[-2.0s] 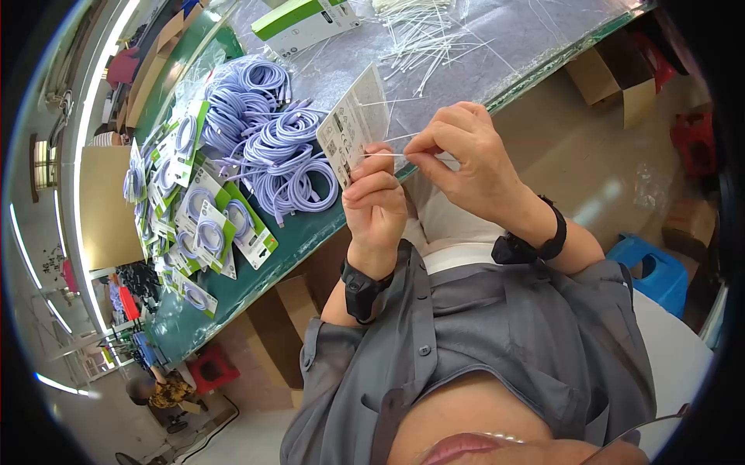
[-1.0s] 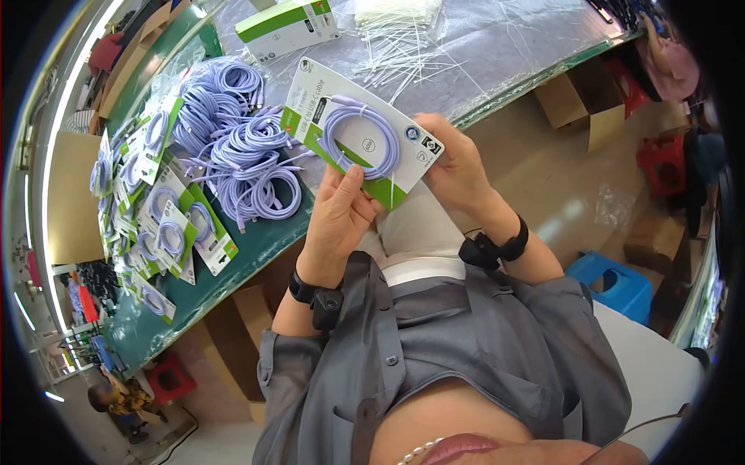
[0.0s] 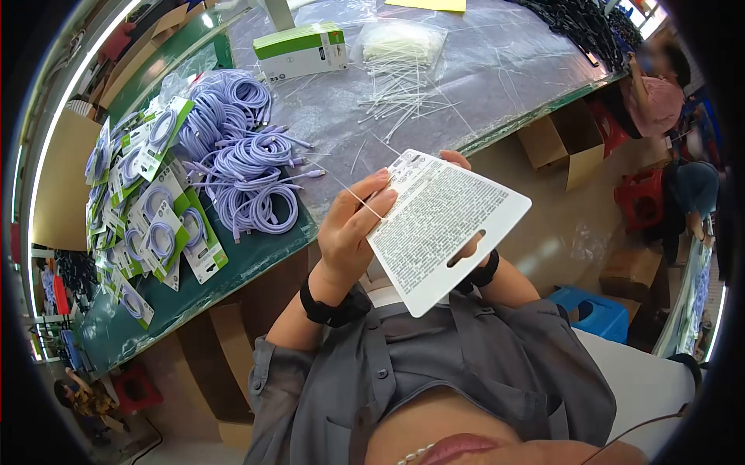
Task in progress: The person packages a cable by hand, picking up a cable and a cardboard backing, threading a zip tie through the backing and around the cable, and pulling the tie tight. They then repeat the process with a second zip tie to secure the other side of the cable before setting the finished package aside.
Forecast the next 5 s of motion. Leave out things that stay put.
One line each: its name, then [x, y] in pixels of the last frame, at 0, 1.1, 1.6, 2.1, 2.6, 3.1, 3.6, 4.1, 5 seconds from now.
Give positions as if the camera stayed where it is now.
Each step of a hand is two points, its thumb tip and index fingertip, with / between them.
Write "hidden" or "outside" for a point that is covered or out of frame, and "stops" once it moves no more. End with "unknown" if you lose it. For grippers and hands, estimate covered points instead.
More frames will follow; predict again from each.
green and white backing card: [445, 230] [463, 253] [358, 134] [382, 148] [454, 240] [466, 242] [379, 162] [378, 163] [368, 172]
coiled purple cable: hidden hidden [387, 169] [396, 175] [395, 180] [395, 185] [394, 190] [389, 188] [379, 193]
white zip tie: hidden hidden [413, 200] [403, 192] [404, 207] [405, 221] [405, 234] [401, 218] [394, 219]
left hand: [397, 212]/[393, 191] [410, 224]/[413, 206] [386, 194]/[370, 172] [388, 201]/[374, 184] [400, 223]/[404, 207] [406, 229]/[413, 217] [392, 228]/[380, 187] [384, 220]/[379, 187] [371, 220]/[371, 192]
right hand: [416, 211]/[416, 174] [463, 265]/[461, 249] [423, 197]/[428, 190] [418, 201]/[414, 190] [418, 231]/[416, 209] [417, 221]/[419, 208] [404, 217]/[398, 184] [408, 197]/[407, 172] [392, 217]/[386, 203]

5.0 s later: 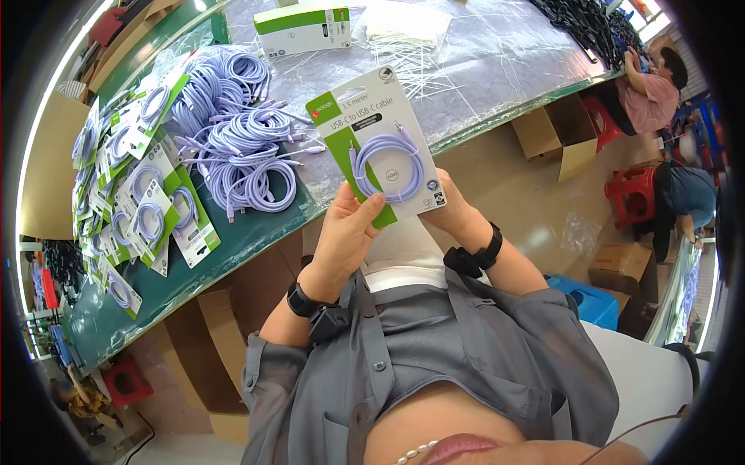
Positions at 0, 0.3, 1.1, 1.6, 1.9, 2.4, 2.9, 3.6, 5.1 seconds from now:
green and white backing card: [376, 146] [354, 148] [364, 165] [358, 162] [353, 144] [325, 115] [163, 57] [128, 90] [148, 86]
coiled purple cable: [388, 169] [366, 160] [375, 189] [363, 174] [363, 163] [336, 131] [160, 51] [125, 89] [148, 83]
white zip tie: [399, 196] [375, 187] [378, 217] [369, 204] [370, 189] [341, 154] hidden hidden hidden
coiled purple cable: hidden hidden hidden hidden hidden hidden hidden [259, 137] [335, 120]
left hand: [378, 196]/[378, 167] [362, 187]/[356, 164] [363, 209]/[355, 180] [351, 193]/[351, 172] [344, 178]/[342, 151] [322, 143]/[325, 124] [145, 74]/[156, 68] [115, 97]/[123, 91] [311, 132]/[331, 128]
right hand: [397, 195]/[391, 180] [428, 142]/[429, 124] [375, 171]/[375, 164] [387, 134]/[390, 115] [377, 155]/[384, 128] [398, 111]/[388, 105] [387, 121]/[383, 118] [282, 166]/[273, 150] [364, 135]/[357, 128]

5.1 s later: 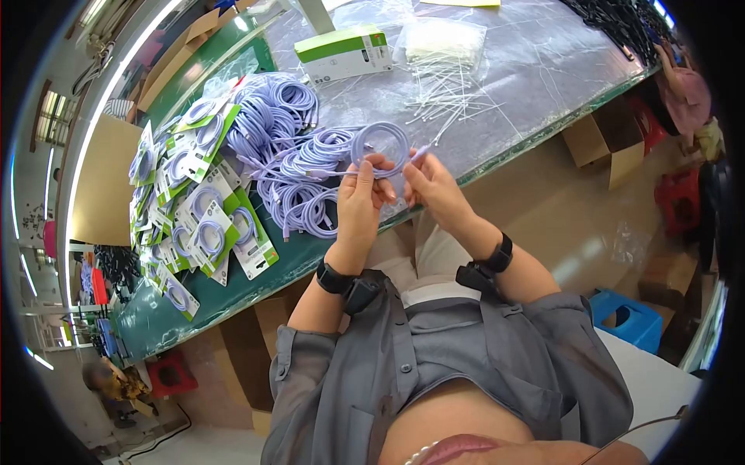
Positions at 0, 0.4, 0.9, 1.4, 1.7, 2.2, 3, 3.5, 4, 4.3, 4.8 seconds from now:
coiled purple cable: [381, 150] [398, 158] [397, 176] [406, 184] [390, 164] [414, 137] [320, 171] [323, 176] [330, 121] [343, 133] [369, 137]
green and white backing card: hidden hidden hidden hidden hidden hidden [322, 55] [326, 57] [317, 117] [345, 140] [363, 151]
left hand: [358, 164]/[378, 158] [371, 180]/[396, 160] [367, 184]/[389, 176] [376, 184]/[397, 184] [383, 177]/[392, 175] [408, 200]/[395, 174] [325, 194]/[327, 188] [329, 203]/[328, 196] [332, 152]/[322, 131] [352, 157]/[337, 139] [349, 190]/[357, 175]
right hand: [408, 164]/[403, 155] [416, 156]/[408, 157] [411, 173]/[403, 167] [421, 176]/[409, 176] [428, 163]/[432, 145] [437, 143]/[431, 147] [349, 53]/[351, 45] [349, 35]/[348, 29] [343, 79]/[329, 75] [349, 115]/[348, 107] [372, 108]/[371, 107]

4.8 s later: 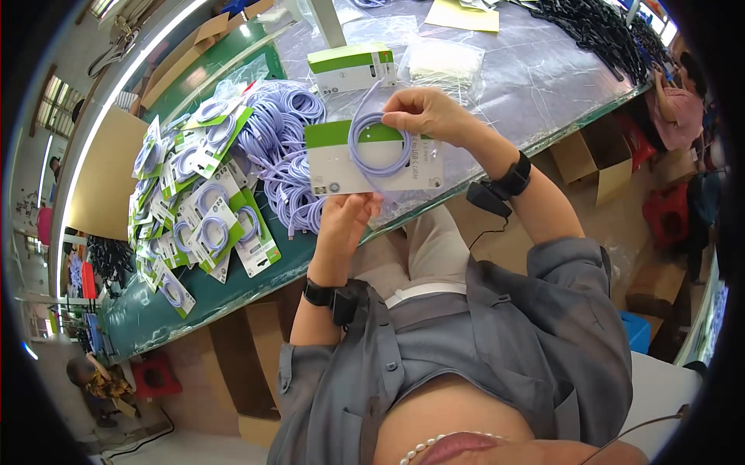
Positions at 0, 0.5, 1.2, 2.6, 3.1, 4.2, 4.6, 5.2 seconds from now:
coiled purple cable: [380, 144] [382, 149] [376, 178] [400, 164] [408, 154] [424, 160] [425, 202] [458, 190]
green and white backing card: [374, 156] [370, 161] [373, 185] [407, 170] [424, 160] [439, 161] [426, 207] [464, 196]
left hand: [359, 190]/[366, 178] [374, 182]/[376, 168] [382, 199]/[386, 178] [400, 181]/[400, 168] [398, 166]/[405, 151] [411, 181]/[433, 167] [421, 221]/[431, 212] [453, 206]/[453, 196]
right hand: [385, 118]/[383, 118] [410, 194]/[403, 165] [406, 203]/[396, 196] [502, 141]/[511, 135] [508, 145]/[511, 141] [439, 199]/[440, 181] [448, 234]/[452, 219] [472, 214]/[482, 189]

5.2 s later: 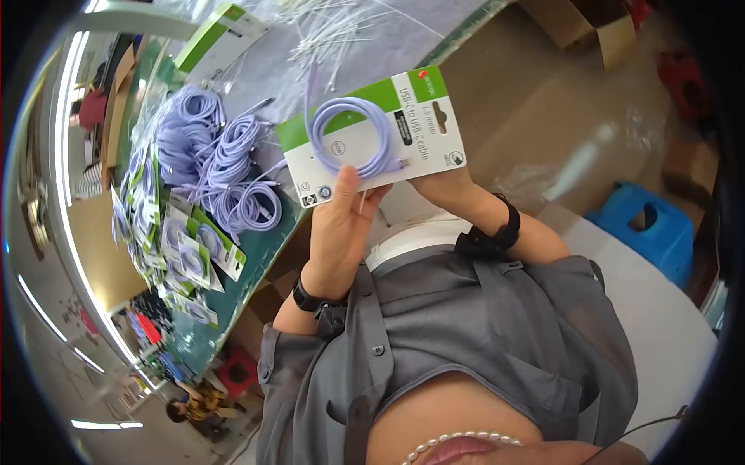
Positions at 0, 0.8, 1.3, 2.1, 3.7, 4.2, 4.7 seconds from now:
coiled purple cable: [350, 137] [295, 170] [327, 229] [404, 277] hidden [314, 173] [287, 149]
green and white backing card: [370, 136] [291, 169] [295, 216] [312, 236] [330, 278] [262, 152] [280, 151]
white zip tie: hidden [306, 205] hidden hidden hidden [319, 201] [299, 181]
left hand: [343, 168]/[353, 143] [302, 205]/[294, 183] [297, 237]/[265, 223] [291, 235]/[264, 241] [304, 265]/[281, 286] [287, 186]/[270, 177] [303, 183]/[276, 158]
right hand: [394, 155]/[390, 118] [333, 216]/[320, 212] [317, 225]/[305, 212] [319, 234]/[298, 176] [330, 222]/[308, 192] [352, 220]/[353, 207] [300, 167]/[303, 152]

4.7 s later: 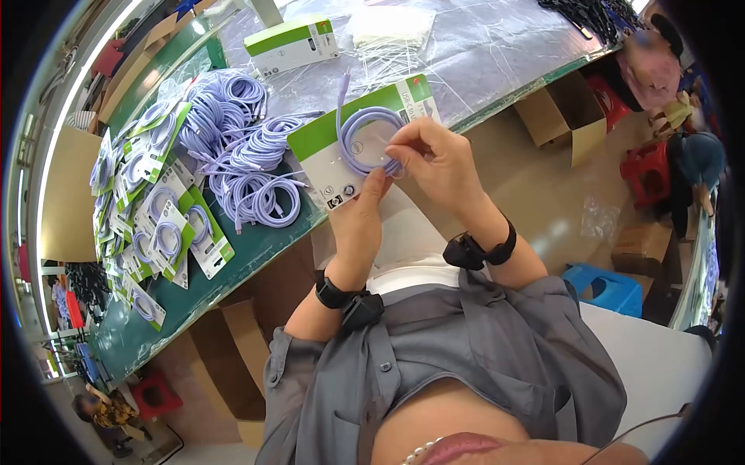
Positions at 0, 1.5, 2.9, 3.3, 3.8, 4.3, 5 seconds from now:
coiled purple cable: [371, 141] [378, 146] [359, 153] [380, 166] [369, 158] [364, 167] [369, 182]
green and white backing card: [364, 141] [366, 139] [364, 152] [384, 166] [367, 161] [359, 173] [366, 190]
white zip tie: [387, 163] [392, 162] [373, 187] [384, 205] [375, 184] [374, 193] [379, 202]
left hand: [376, 172]/[354, 146] [374, 170]/[353, 146] [357, 181]/[346, 156] [374, 196]/[364, 170] [361, 185]/[359, 166] [361, 198]/[357, 176] [370, 204]/[367, 181]
right hand: [393, 152]/[402, 141] [414, 174]/[417, 168] [440, 143]/[439, 129] [386, 193]/[385, 169] [409, 192]/[414, 180] [401, 196]/[400, 183] [408, 193]/[407, 190]

